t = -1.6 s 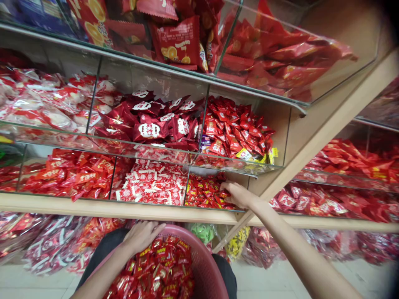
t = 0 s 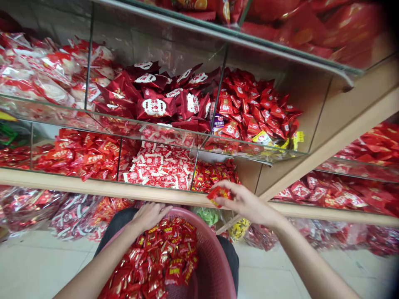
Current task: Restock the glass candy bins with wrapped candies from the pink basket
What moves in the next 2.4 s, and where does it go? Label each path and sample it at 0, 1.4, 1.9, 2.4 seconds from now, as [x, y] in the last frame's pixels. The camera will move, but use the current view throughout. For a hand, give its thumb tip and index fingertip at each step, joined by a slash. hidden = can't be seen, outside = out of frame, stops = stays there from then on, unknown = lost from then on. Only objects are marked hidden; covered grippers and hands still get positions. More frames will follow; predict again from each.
right hand: [217, 197]/[212, 192] [164, 276]/[159, 263] [164, 274]/[155, 268] [167, 258]/[159, 241]

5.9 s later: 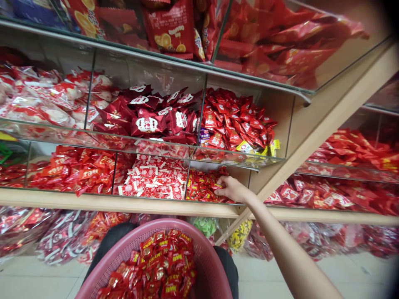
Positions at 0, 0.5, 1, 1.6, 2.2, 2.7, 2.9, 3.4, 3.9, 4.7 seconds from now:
pink plastic basket: [156, 266] [165, 264] [163, 262] [166, 261] [164, 269] [163, 274] stops
handful of red-and-gold wrapped candies: hidden hidden hidden hidden hidden [196, 180] [209, 184] [174, 245] [172, 245] hidden
right hand: [216, 194]/[218, 189] [209, 194]/[211, 189] [209, 192]/[210, 186] [203, 182]/[205, 182] [188, 183]/[194, 174] [193, 184]/[195, 180] [202, 190]/[205, 189] [178, 252]/[170, 241] [176, 253]/[169, 239] [172, 254]/[164, 231]

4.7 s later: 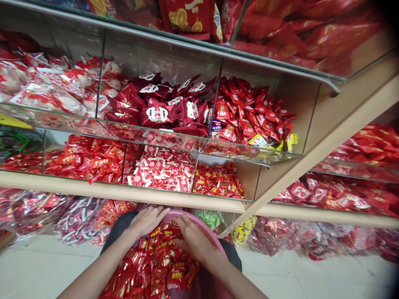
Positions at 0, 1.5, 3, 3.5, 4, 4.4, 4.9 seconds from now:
pink plastic basket: [168, 260] [172, 246] [171, 244] stops
right hand: [177, 243]/[171, 221] [212, 175]/[213, 169] [203, 184]/[194, 175] [206, 179]/[201, 170] [218, 187]/[211, 177] [219, 193]/[208, 185] [214, 193]/[209, 184]

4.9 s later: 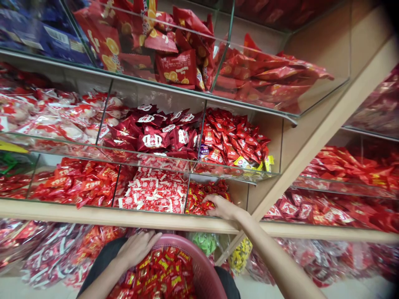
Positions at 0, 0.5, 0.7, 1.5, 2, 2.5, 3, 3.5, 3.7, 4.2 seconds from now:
pink plastic basket: [164, 274] [163, 274] [163, 274] [160, 292] [158, 295] [153, 298] stops
handful of red-and-gold wrapped candies: hidden hidden [214, 198] [181, 243] [166, 252] [149, 253] [158, 249] hidden hidden hidden
left hand: [158, 237]/[158, 238] [158, 239]/[158, 237] [158, 238]/[158, 237] [157, 234]/[159, 229] [156, 232]/[159, 229] [150, 225]/[155, 230] [150, 224]/[154, 232] stops
right hand: [208, 214]/[203, 204] [207, 213]/[205, 204] [209, 205]/[207, 199] [180, 252]/[177, 245] [166, 259]/[163, 251] [151, 263]/[147, 250] [157, 259]/[155, 248] [159, 264]/[156, 250] [160, 265]/[157, 250] [161, 267]/[156, 253]

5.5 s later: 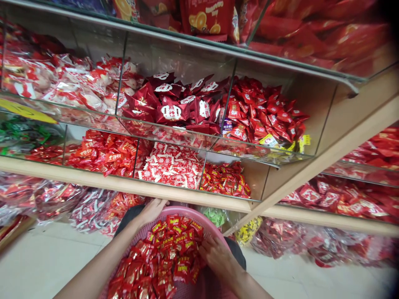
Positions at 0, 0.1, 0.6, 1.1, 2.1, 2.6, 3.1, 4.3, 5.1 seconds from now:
pink plastic basket: [171, 259] [171, 259] [176, 251] [176, 244] [176, 242] [176, 242] [176, 241] [177, 241] [177, 238]
right hand: [203, 254]/[199, 252] [203, 254]/[198, 252] [217, 204]/[213, 206] [209, 187]/[209, 188] [224, 193]/[220, 188] [208, 191]/[207, 184] [208, 192]/[206, 184] [207, 188]/[205, 175] [203, 169]/[205, 162]

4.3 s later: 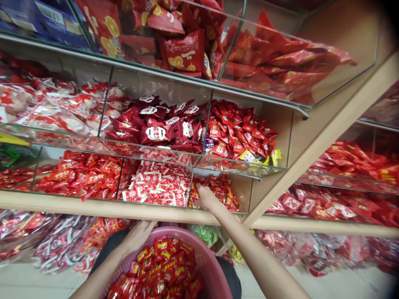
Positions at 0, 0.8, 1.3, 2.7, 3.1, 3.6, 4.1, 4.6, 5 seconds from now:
pink plastic basket: [166, 271] [166, 266] [165, 270] outside outside outside [159, 298] [162, 291] [163, 288]
right hand: [197, 205]/[195, 191] [192, 185]/[194, 177] [193, 193]/[191, 178] [195, 273]/[192, 271] [197, 270]/[194, 269] [198, 268]/[195, 264] [199, 265]/[196, 260] [195, 263]/[195, 253] [203, 191]/[207, 195]

